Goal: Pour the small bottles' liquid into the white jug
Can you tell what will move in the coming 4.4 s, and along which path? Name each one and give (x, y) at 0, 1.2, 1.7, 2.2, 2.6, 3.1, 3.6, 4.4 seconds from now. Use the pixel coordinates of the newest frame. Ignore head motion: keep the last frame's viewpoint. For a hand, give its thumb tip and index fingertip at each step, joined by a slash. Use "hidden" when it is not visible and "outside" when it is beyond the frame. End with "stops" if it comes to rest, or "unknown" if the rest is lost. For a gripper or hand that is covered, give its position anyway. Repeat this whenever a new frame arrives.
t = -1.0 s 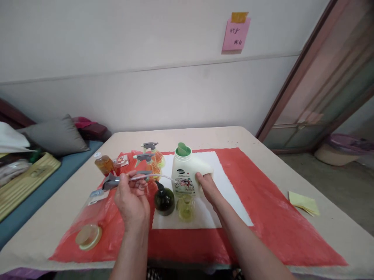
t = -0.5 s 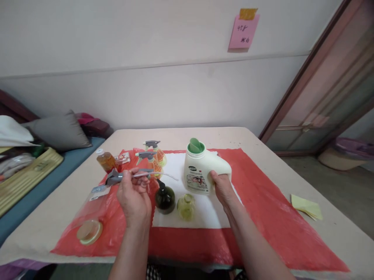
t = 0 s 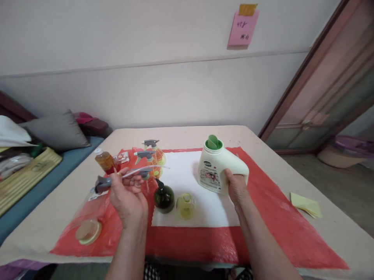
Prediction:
white detergent jug with green spout: (220, 167) (242, 186) (242, 181) (243, 179) (244, 180) (245, 188) (248, 190) (250, 189)
gray spray trigger head with tube: (114, 181) (120, 180) (118, 180) (105, 181) (119, 178) stops
left hand: (113, 172)/(127, 170) (129, 170)/(137, 171) (127, 170)/(135, 171) (111, 171)/(120, 171) (126, 168)/(133, 169) (131, 168)/(137, 170) stops
right hand: (224, 167)/(231, 155) (232, 195)/(238, 163) (233, 187)/(243, 161) (239, 179)/(251, 160) (238, 182)/(249, 160) (228, 196)/(231, 168) (227, 199)/(231, 167) (226, 201)/(230, 168)

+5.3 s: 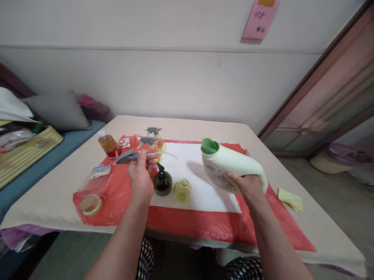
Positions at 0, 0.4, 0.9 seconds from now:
white detergent jug with green spout: (229, 166) (215, 153) (215, 153)
gray spray trigger head with tube: (134, 156) (156, 155) (154, 155)
left hand: (145, 148)/(150, 153) (178, 152)/(173, 154) (172, 153)/(168, 152)
right hand: (227, 166)/(240, 152) (219, 152)/(222, 148) (220, 162)/(220, 158)

